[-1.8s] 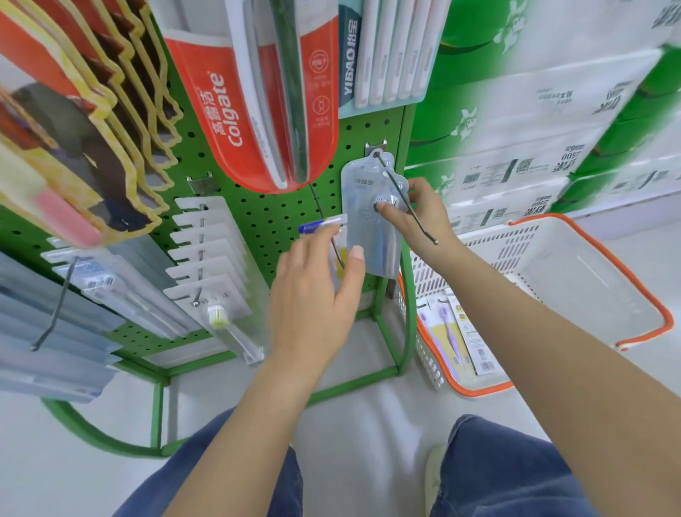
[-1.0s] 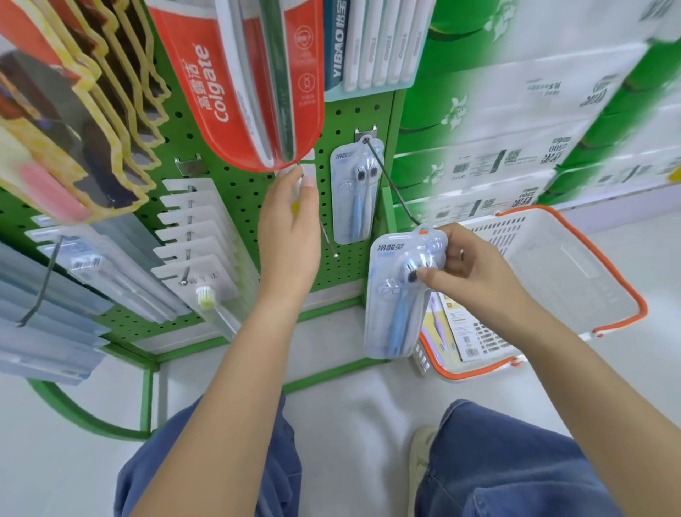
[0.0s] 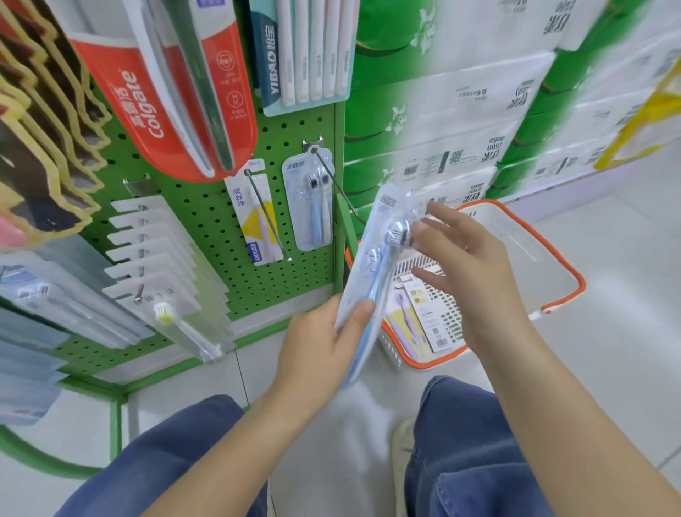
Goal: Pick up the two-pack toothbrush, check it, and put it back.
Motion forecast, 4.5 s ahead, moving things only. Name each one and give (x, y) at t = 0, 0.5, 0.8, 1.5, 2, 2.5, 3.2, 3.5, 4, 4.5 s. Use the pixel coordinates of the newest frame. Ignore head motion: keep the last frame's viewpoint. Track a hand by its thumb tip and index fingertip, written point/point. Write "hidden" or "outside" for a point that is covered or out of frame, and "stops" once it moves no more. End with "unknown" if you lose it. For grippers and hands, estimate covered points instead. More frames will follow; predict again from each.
light blue two-pack toothbrush: (372, 279) (364, 260) (387, 250) (391, 258) (395, 247) (385, 224) (373, 262) (367, 268) (352, 260) (370, 260)
left hand: (372, 300)/(370, 317) (355, 288)/(347, 308) (364, 311)/(368, 314) (362, 292)/(353, 263) (361, 311)/(338, 285) (310, 266)/(359, 271) (362, 321)/(365, 295) (341, 282)/(363, 302) (341, 273)/(347, 276) (351, 308)/(345, 268)
right hand: (413, 223)/(424, 202) (383, 225)/(401, 196) (424, 200)/(445, 184) (410, 216)/(407, 220) (423, 198)/(406, 218) (412, 203)/(405, 193) (364, 258)/(362, 232) (364, 242)/(357, 234) (398, 195)/(420, 181) (397, 213)/(397, 198)

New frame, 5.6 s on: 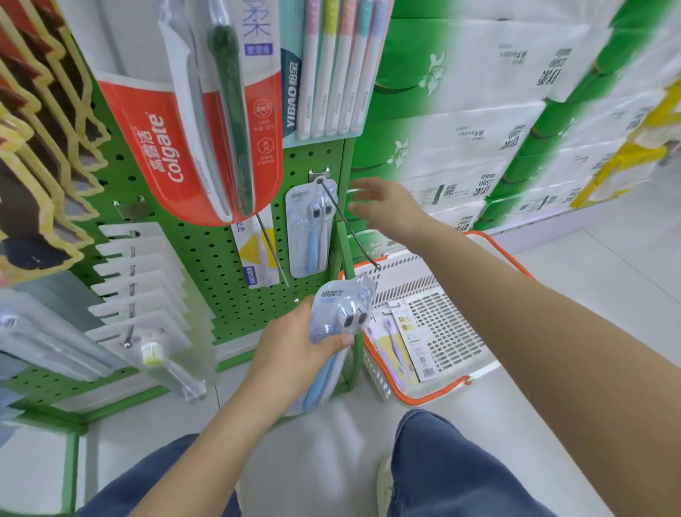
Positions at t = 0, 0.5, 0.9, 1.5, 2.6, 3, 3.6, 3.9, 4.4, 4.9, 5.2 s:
light blue two-pack toothbrush: (330, 341) (330, 336) (335, 339) (356, 366) (335, 268) (315, 229) stops
light blue two-pack toothbrush: (311, 227) (301, 230) (318, 239) (367, 287) (459, 350) (438, 322) (440, 325) (422, 337) (396, 315) (398, 317) (407, 308)
left hand: (350, 332)/(337, 302) (351, 327)/(332, 301) (356, 329)/(339, 302) (377, 365)/(362, 328) (341, 254)/(308, 232) (316, 227)/(310, 241) (418, 313)/(419, 308) (400, 353)/(410, 347) (371, 343)/(375, 341) (375, 345)/(377, 344) (378, 342)/(372, 357)
right hand: (349, 206)/(351, 185) (312, 211)/(339, 192) (329, 228)/(333, 218) (390, 302)/(379, 287) (470, 320)/(468, 313) (450, 300)/(449, 294) (476, 268)/(464, 278) (463, 267)/(454, 272) (421, 265)/(435, 258) (420, 263)/(435, 254) (438, 254)/(447, 254)

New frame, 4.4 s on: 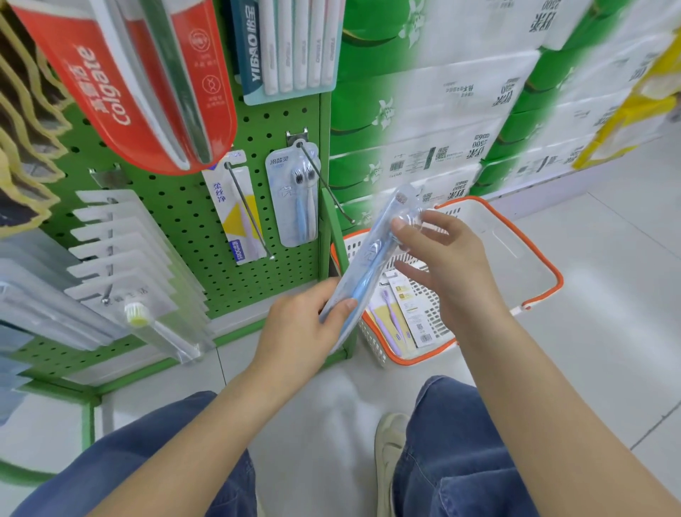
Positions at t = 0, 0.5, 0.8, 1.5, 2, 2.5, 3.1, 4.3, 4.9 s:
light blue two-pack toothbrush: (369, 267) (371, 268) (380, 259) (376, 259) (396, 253) (409, 255) (409, 240) (411, 249) (384, 267)
left hand: (349, 297)/(355, 297) (354, 299)/(357, 299) (358, 297)/(353, 312) (357, 293)/(351, 297) (385, 306)/(364, 248) (391, 302)/(373, 280) (370, 275)/(396, 272) (380, 314)/(384, 278) (366, 295)/(375, 290)
right hand: (395, 218)/(414, 212) (394, 216)/(413, 209) (413, 206)/(426, 208) (425, 202)/(418, 213) (415, 232)/(413, 224) (428, 230)/(434, 222) (455, 198)/(435, 204) (409, 232)/(402, 219) (404, 216)/(383, 237)

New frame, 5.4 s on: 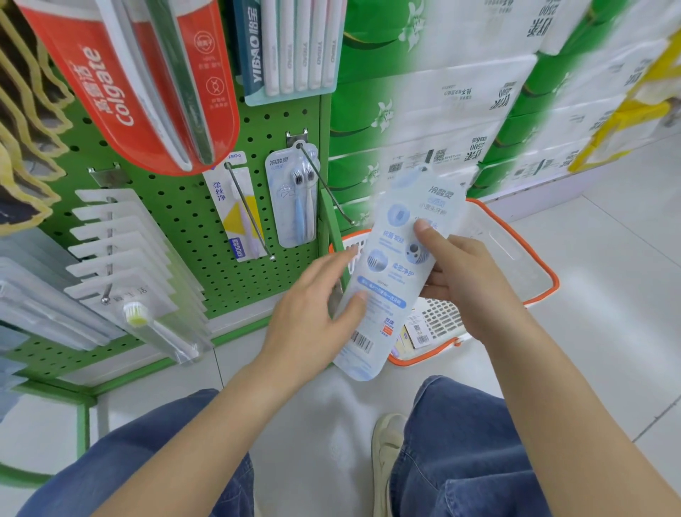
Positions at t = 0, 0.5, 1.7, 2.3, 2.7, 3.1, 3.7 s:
light blue two-pack toothbrush: (396, 272) (393, 264) (361, 299) (364, 311) (338, 276) (315, 239) (295, 200)
left hand: (369, 290)/(361, 246) (392, 299)/(365, 243) (334, 263)/(341, 267) (331, 269)/(339, 282) (322, 256)/(328, 265) (325, 283)/(305, 240) (308, 290)/(308, 271)
right hand: (415, 222)/(397, 242) (367, 263)/(362, 257) (385, 255)/(369, 249) (377, 262)/(364, 257) (325, 264)/(347, 223) (305, 215)/(341, 201) (286, 177)/(327, 155)

